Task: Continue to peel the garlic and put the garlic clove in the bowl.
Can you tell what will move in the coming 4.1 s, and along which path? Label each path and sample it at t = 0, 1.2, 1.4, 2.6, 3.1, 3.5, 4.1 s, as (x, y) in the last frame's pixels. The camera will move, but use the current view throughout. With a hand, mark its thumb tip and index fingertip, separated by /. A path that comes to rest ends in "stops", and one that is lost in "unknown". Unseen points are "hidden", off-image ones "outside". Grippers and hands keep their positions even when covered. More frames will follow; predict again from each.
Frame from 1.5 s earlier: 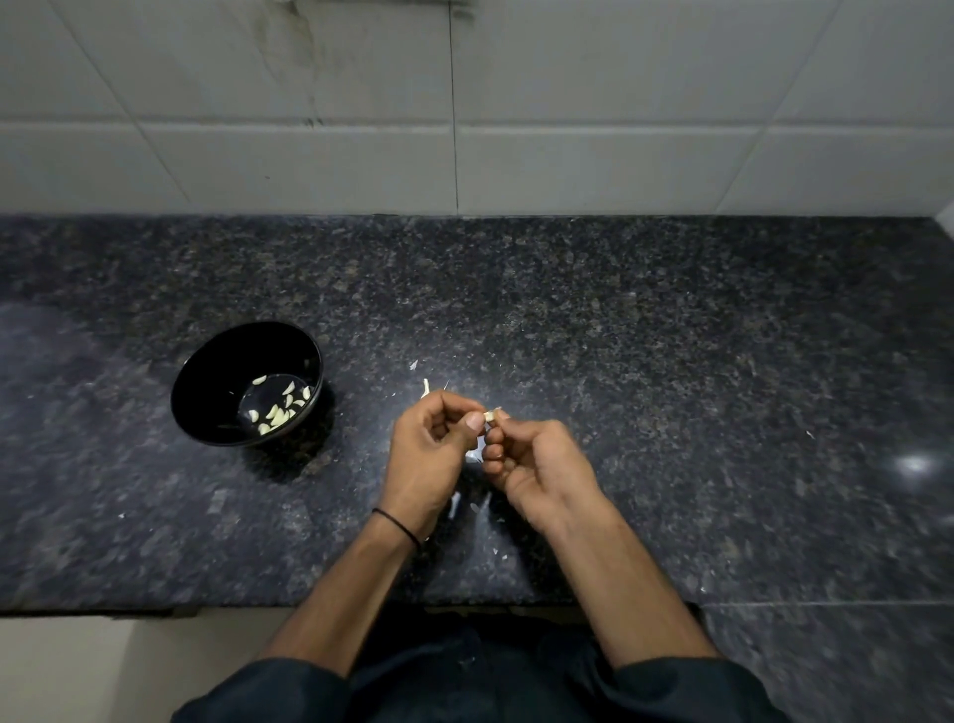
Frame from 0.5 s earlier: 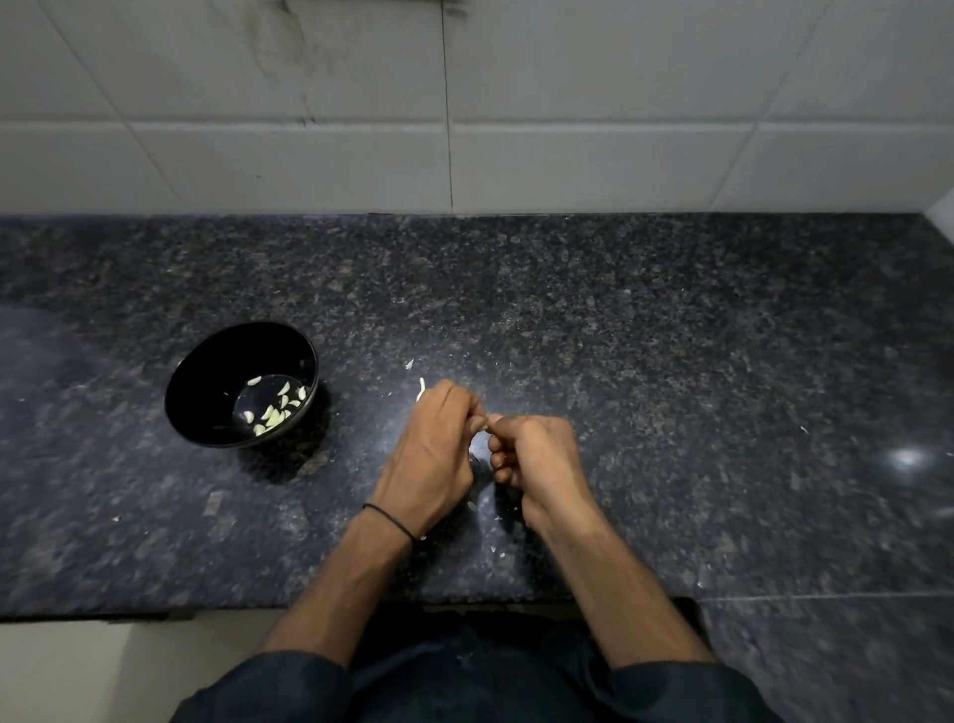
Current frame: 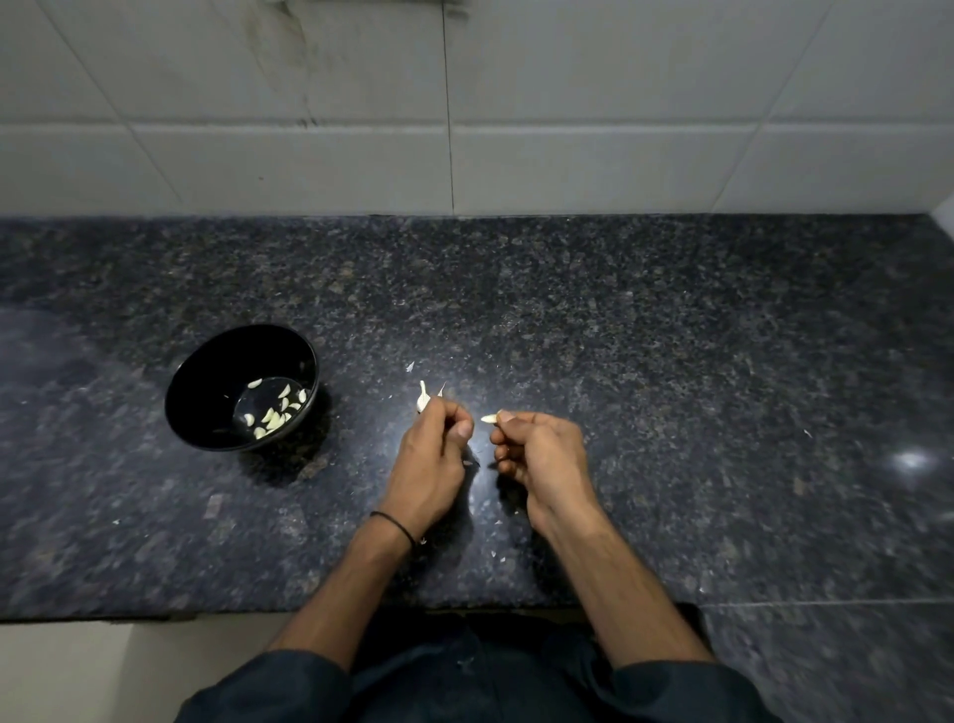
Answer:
papery garlic skin scraps: hidden hidden hidden (505, 420) (480, 457) stops
left hand: (460, 424)/(465, 431) (474, 431)/(479, 432) (479, 429)/(485, 430) (480, 422)/(492, 415) (473, 435)/(478, 413) (472, 435)/(476, 415) (471, 434)/(477, 429)
right hand: (498, 421)/(491, 421) (495, 426)/(488, 434) (500, 419)/(491, 424) (516, 401)/(508, 412) (505, 423)/(504, 419) (497, 429)/(497, 425) (490, 428)/(486, 440)

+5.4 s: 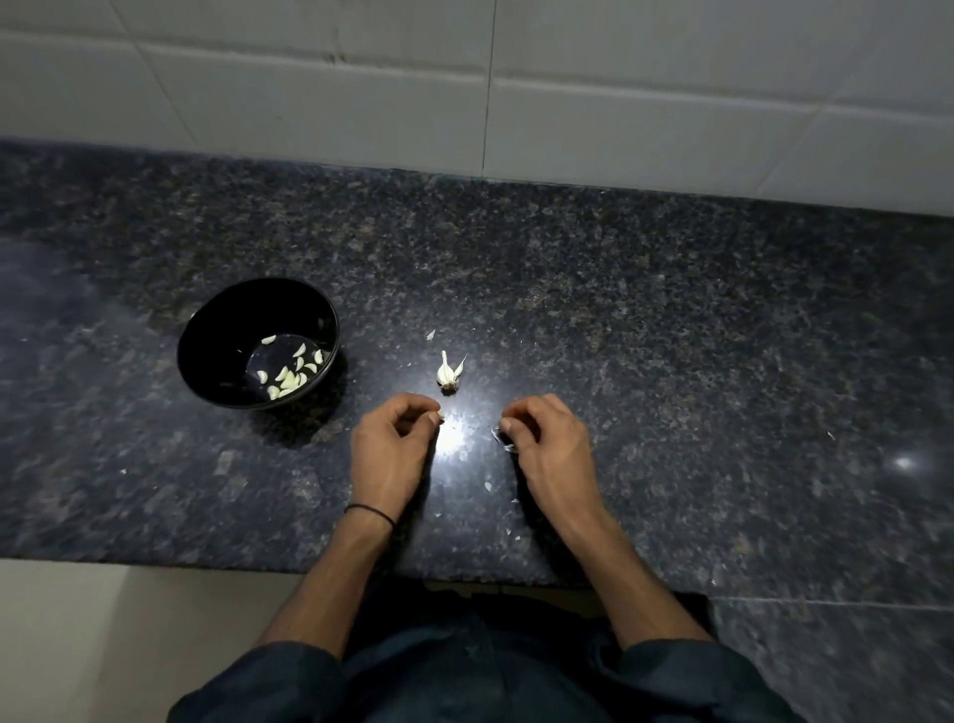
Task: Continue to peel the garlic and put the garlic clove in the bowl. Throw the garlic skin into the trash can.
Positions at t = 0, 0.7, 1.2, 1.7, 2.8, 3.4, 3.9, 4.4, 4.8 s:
papery garlic skin scraps: (502, 440) hidden hidden (558, 464) outside outside hidden hidden hidden
left hand: (433, 416)/(440, 412) (410, 426)/(422, 407) (426, 465)/(439, 452) (452, 445)/(464, 444) outside outside outside outside outside
right hand: (512, 421)/(506, 423) (504, 484)/(495, 457) (518, 473)/(506, 460) (559, 468)/(568, 447) outside outside outside outside outside

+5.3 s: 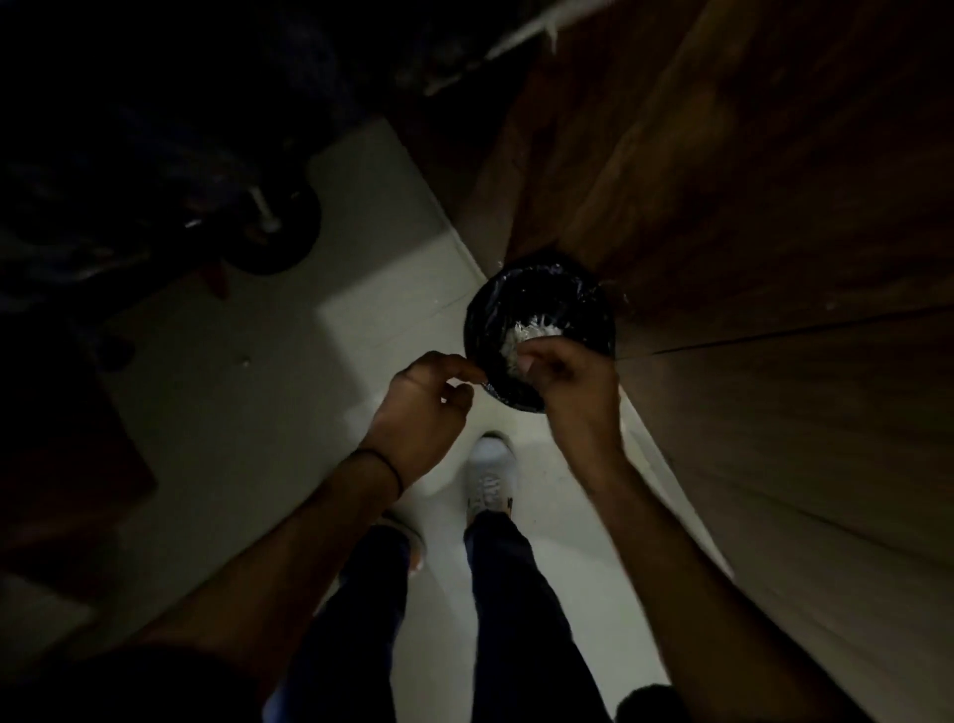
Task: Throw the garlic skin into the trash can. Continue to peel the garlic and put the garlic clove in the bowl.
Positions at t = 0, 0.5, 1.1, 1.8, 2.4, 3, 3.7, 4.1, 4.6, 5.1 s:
left hand: (460, 388)/(479, 381) outside unknown
right hand: (525, 366)/(516, 352) outside unknown

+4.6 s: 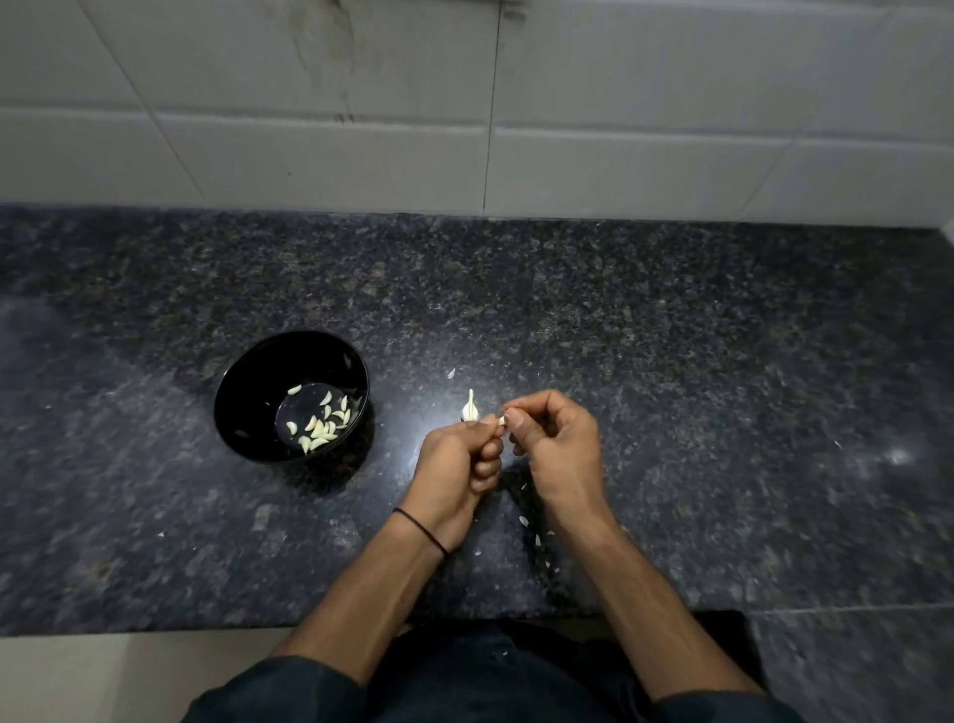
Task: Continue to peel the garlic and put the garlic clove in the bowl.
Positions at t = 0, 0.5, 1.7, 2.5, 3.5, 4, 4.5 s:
left hand: (494, 422)/(501, 432) (489, 419)/(483, 451) (494, 427)/(502, 450) (483, 432)/(488, 441) (501, 421)/(504, 440) (494, 434)/(493, 445) (496, 414)/(495, 447)
right hand: (509, 414)/(508, 414) (500, 428)/(498, 435) (511, 425)/(510, 431) (510, 434)/(500, 444) (518, 433)/(506, 436) (514, 443)/(502, 454) (514, 431)/(509, 435)

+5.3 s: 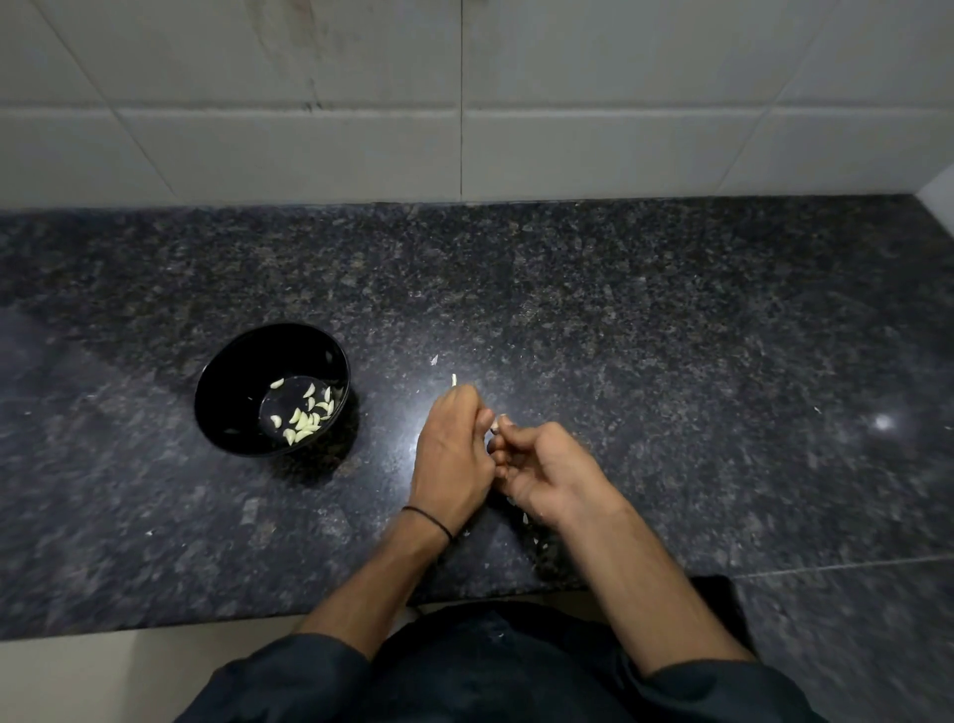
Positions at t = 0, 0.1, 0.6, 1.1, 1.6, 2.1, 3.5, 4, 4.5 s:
slender garlic clove: (493, 426) (495, 423) (495, 418) (495, 419) (510, 413) (499, 420) stops
left hand: (474, 410)/(473, 429) (471, 406)/(474, 426) (477, 409)/(478, 431) (483, 432)/(497, 429) (481, 431)/(483, 434) (489, 422)/(498, 423) (480, 415)/(491, 407) (487, 412)/(495, 403) (490, 418)/(498, 402)
right hand: (491, 429)/(487, 431) (491, 428)/(486, 425) (503, 411)/(499, 424) (503, 409)/(500, 416) (522, 410)/(512, 413) (509, 416)/(502, 419) (505, 412)/(496, 420) (505, 406)/(501, 416) (524, 401)/(516, 406)

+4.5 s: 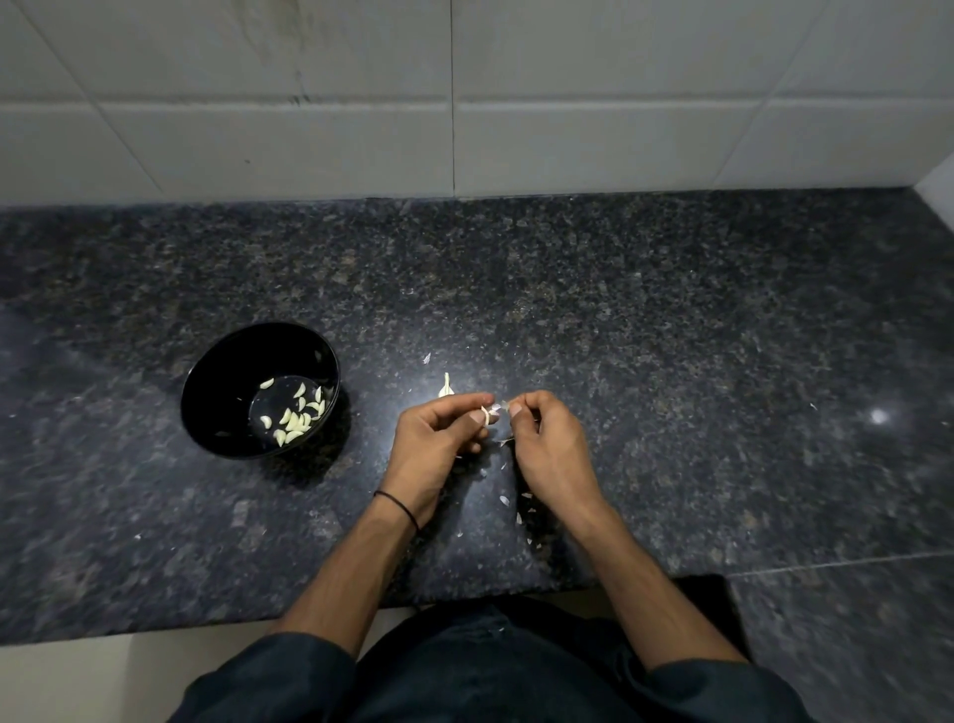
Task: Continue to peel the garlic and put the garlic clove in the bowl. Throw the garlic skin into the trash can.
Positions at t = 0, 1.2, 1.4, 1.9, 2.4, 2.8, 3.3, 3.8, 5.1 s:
slender garlic clove: (486, 414) (430, 429) (431, 431) (424, 430) (424, 430) (424, 430) (424, 430) (424, 430) hidden
papery garlic skin scraps: (502, 407) hidden hidden hidden (480, 464) (519, 473) (571, 485) (626, 498) outside
left hand: (482, 418)/(491, 402) (423, 425)/(429, 419) (425, 425)/(427, 418) (415, 468)/(424, 453) (423, 502)/(436, 489) (449, 500)/(458, 493) (491, 498)/(501, 491) (529, 472)/(544, 471) outside
right hand: (517, 400)/(509, 405) (505, 471)/(478, 428) (503, 497)/(495, 463) (520, 514)/(505, 501) (490, 465)/(474, 462) (599, 519)/(552, 510) (591, 519)/(574, 509) (631, 496)/(631, 479) outside

